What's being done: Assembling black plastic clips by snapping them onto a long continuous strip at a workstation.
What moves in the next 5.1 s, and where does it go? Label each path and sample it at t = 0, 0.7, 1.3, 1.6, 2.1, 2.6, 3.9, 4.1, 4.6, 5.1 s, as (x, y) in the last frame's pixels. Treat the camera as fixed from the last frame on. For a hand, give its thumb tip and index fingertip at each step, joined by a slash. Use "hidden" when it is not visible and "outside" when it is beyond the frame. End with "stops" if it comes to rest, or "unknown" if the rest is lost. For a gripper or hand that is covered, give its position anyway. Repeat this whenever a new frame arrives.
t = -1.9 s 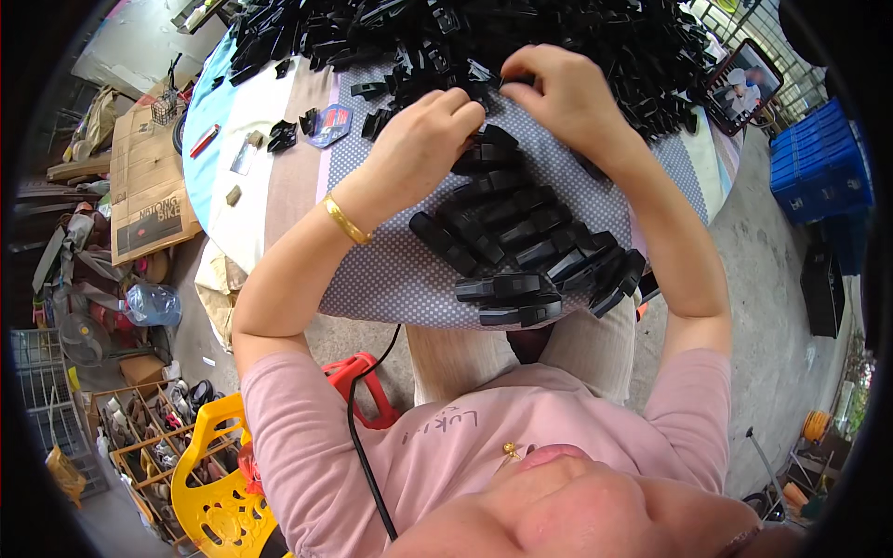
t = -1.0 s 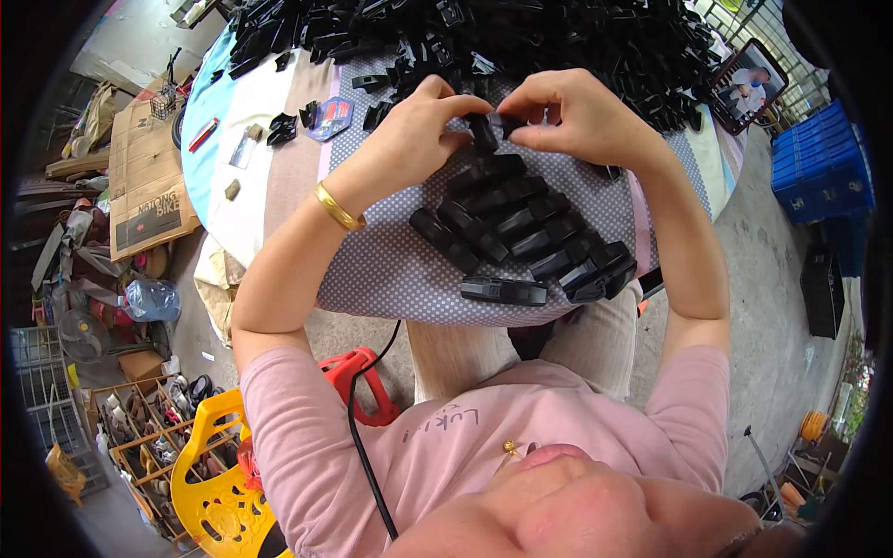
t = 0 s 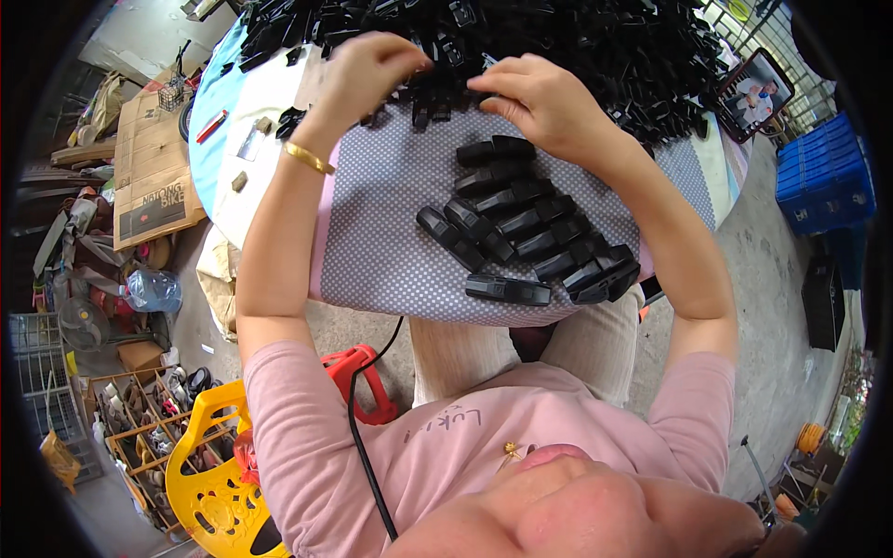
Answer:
black plastic clip: hidden (497, 118) (497, 125) (494, 126) (509, 163) stops
black plastic clip: hidden hidden hidden hidden (395, 60) (422, 54) (498, 128) stops
left hand: (409, 72)/(404, 61) (478, 132)/(468, 101) (466, 132)/(458, 116) (474, 131)/(465, 116) (402, 68)/(386, 51) (389, 63)/(392, 43) (471, 140)/(464, 121) (470, 140)/(463, 122) (472, 139)/(463, 120) (477, 140)/(472, 123)
right hand: (489, 109)/(477, 90) (512, 81)/(501, 51) (523, 125)/(516, 106) (506, 130)/(498, 117) (470, 120)/(468, 105) (479, 133)/(468, 114) (528, 128)/(519, 108) (520, 126)/(510, 106) (528, 130)/(513, 104) (514, 138)/(504, 114)

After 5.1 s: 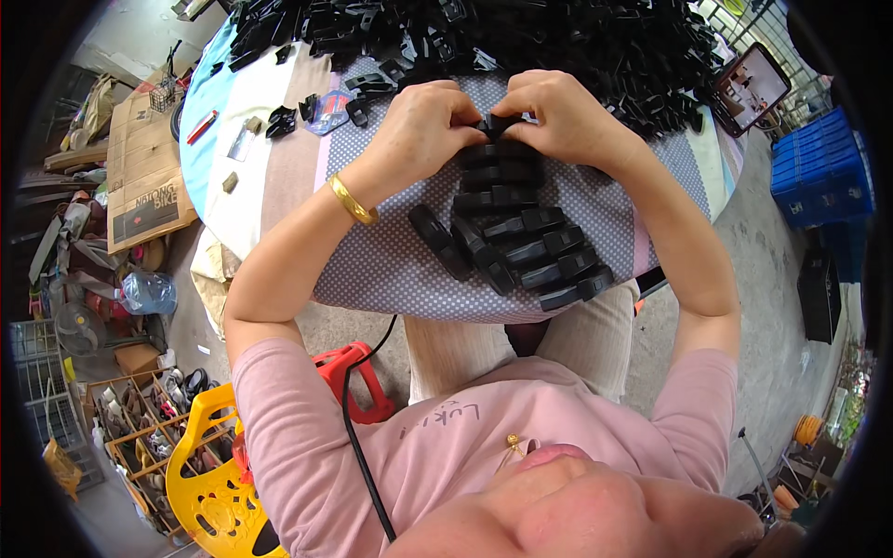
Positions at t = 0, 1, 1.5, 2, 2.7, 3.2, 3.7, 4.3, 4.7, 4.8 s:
black plastic clip: (494, 127) (520, 150) stops
black plastic clip: hidden (470, 78) (492, 121) (499, 116) (492, 117) (508, 132) (503, 148) stops
black plastic clip: hidden hidden hidden hidden hidden hidden hidden (392, 23) (417, 56) (423, 65)
left hand: (471, 136)/(466, 118) (471, 95)/(467, 43) (470, 130)/(474, 105) (464, 128)/(464, 105) (461, 126)/(451, 106) (463, 124)/(468, 106) (393, 51)/(414, 39) (386, 29)/(387, 17) (463, 101)/(478, 90) (466, 101)/(478, 90)
right hand: (508, 133)/(498, 109) (496, 69)/(490, 41) (520, 96)/(512, 73) (500, 98)/(491, 85) (514, 114)/(497, 92) (509, 100)/(499, 80) (523, 88)/(532, 73) (486, 112)/(466, 92) (509, 126)/(492, 113) (515, 107)/(499, 91)

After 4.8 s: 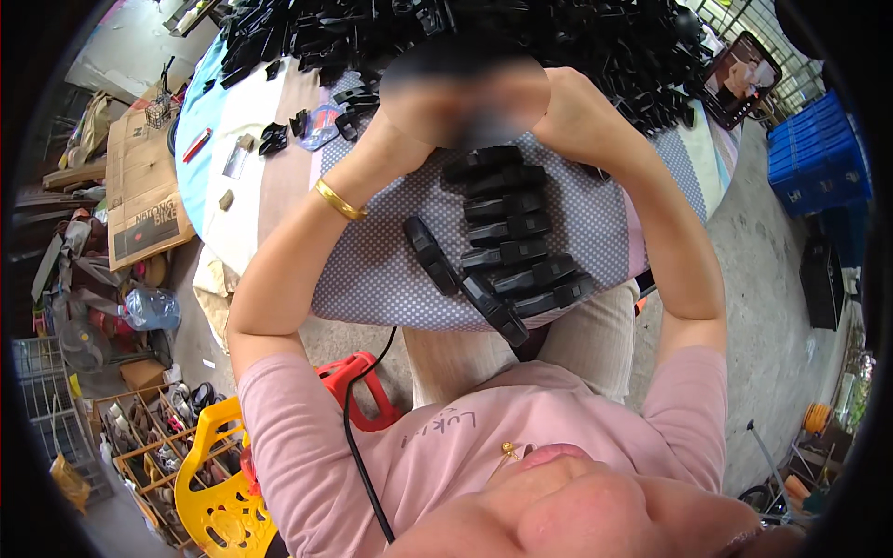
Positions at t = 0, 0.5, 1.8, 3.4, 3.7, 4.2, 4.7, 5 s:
black plastic clip: (418, 72) (448, 117) (475, 132) (511, 179) stops
black plastic clip: hidden hidden hidden (483, 117) (481, 132) (487, 130) (484, 135) (487, 139)
left hand: (455, 109)/(466, 98) (450, 127)/(455, 95) (458, 137)/(452, 120) (433, 118)/(442, 99) (462, 137)/(460, 116) (455, 140)/(446, 121) (458, 149)/(451, 131) (456, 148)/(448, 131)
right hand: (504, 113)/(487, 98) (490, 137)/(481, 120) (491, 136)/(487, 120) (510, 136)/(502, 116) (508, 84)/(506, 59) (514, 132)/(509, 114) (492, 146)/(485, 124) (497, 93)/(491, 83)

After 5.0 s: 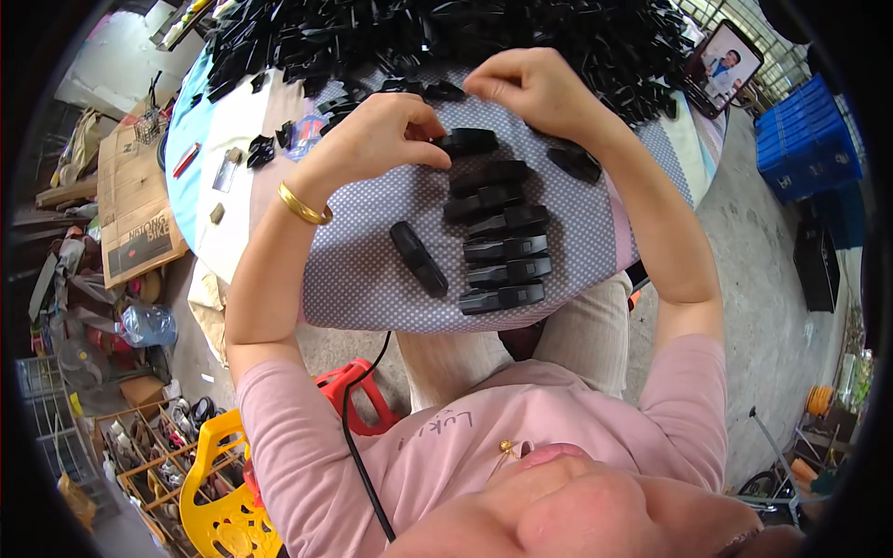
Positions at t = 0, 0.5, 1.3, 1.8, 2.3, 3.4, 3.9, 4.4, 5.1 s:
black plastic clip: (463, 142) (461, 163) (461, 163) (461, 163) (461, 163) (461, 163) hidden hidden hidden
black plastic clip: hidden (413, 80) (450, 79) (477, 127) (472, 133) (455, 135) (455, 164) stops
black plastic clip: hidden hidden hidden hidden hidden hidden hidden (395, 54) (452, 121)
left hand: (436, 153)/(427, 137) (409, 82)/(409, 62) (407, 92)/(408, 79) (447, 130)/(467, 121) (448, 137)/(459, 119) (439, 142)/(432, 125) (384, 67)/(371, 48) (362, 64)/(366, 51) (429, 136)/(434, 114)
right hand: (473, 96)/(467, 87) (444, 123)/(434, 114) (485, 79)/(467, 61) (487, 87)/(475, 63) (466, 91)/(460, 64) (477, 136)/(467, 115) (466, 99)/(470, 84) (472, 129)/(463, 101) (458, 129)/(452, 112)

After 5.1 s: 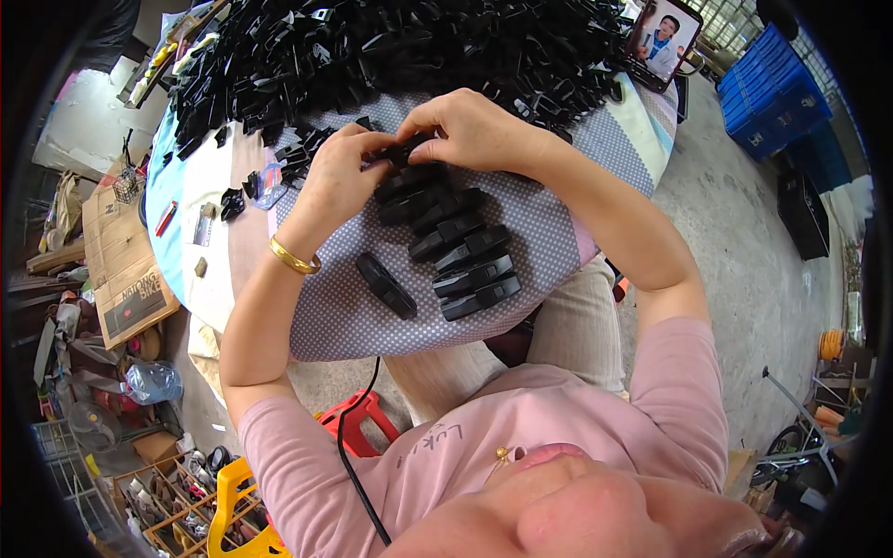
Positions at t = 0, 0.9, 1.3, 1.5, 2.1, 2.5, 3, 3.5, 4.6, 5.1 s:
black plastic clip: (396, 149) (412, 146) (402, 154) (397, 158) (381, 197) stops
black plastic clip: hidden hidden hidden hidden hidden (265, 113) (320, 150) (374, 134) (394, 165) (391, 166)
left hand: (385, 164)/(386, 143) (386, 161)/(382, 143) (391, 158)/(389, 141) (383, 164)/(377, 139) (365, 135)/(356, 98) (270, 105)/(264, 91) (306, 132)/(311, 125) (377, 170)/(379, 104) (381, 174)/(379, 154) (381, 175)/(373, 161)
right hand: (408, 154)/(402, 138) (450, 142)/(444, 124) (427, 152)/(423, 133) (427, 154)/(423, 135) (393, 149)/(379, 125) (396, 136)/(379, 117) (400, 170)/(388, 159) (415, 168)/(397, 132) (425, 151)/(412, 131) (432, 157)/(416, 142)

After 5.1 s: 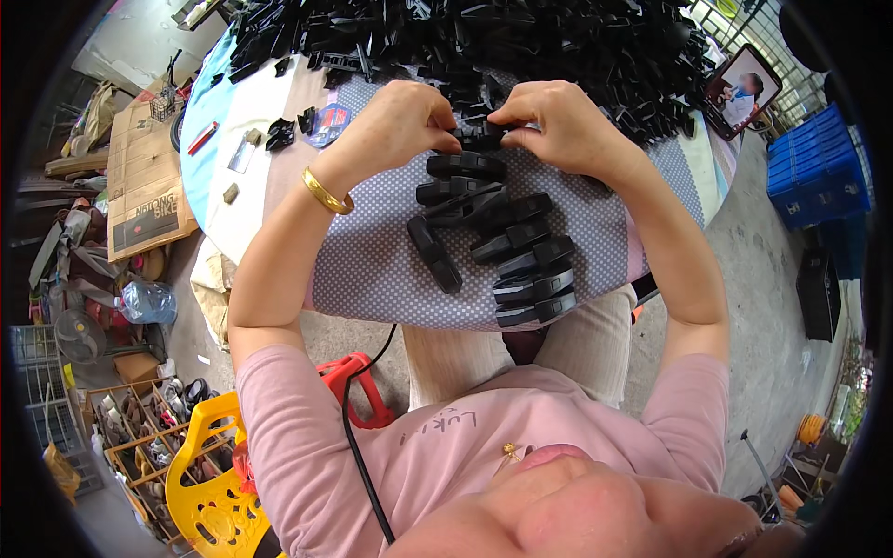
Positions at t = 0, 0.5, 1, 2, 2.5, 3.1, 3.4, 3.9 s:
black plastic clip: (479, 135) (486, 154) (490, 176) stops
black plastic clip: hidden hidden (380, 70) (491, 118) (489, 124) (488, 129) (490, 162) (490, 162)
black plastic clip: hidden hidden hidden hidden hidden hidden (361, 62) (393, 62)
left hand: (449, 143)/(443, 127) (460, 154)/(461, 140) (390, 76)/(370, 58) (474, 129)/(472, 98) (462, 134)/(460, 113) (467, 142)/(465, 124) (363, 69)/(369, 47) (387, 71)/(383, 48)
right hand: (507, 139)/(494, 120) (496, 130)/(487, 114) (481, 130)/(469, 107) (516, 105)/(518, 82) (513, 127)/(510, 107) (502, 141)/(498, 121) (482, 112)/(484, 83) (469, 122)/(459, 105)

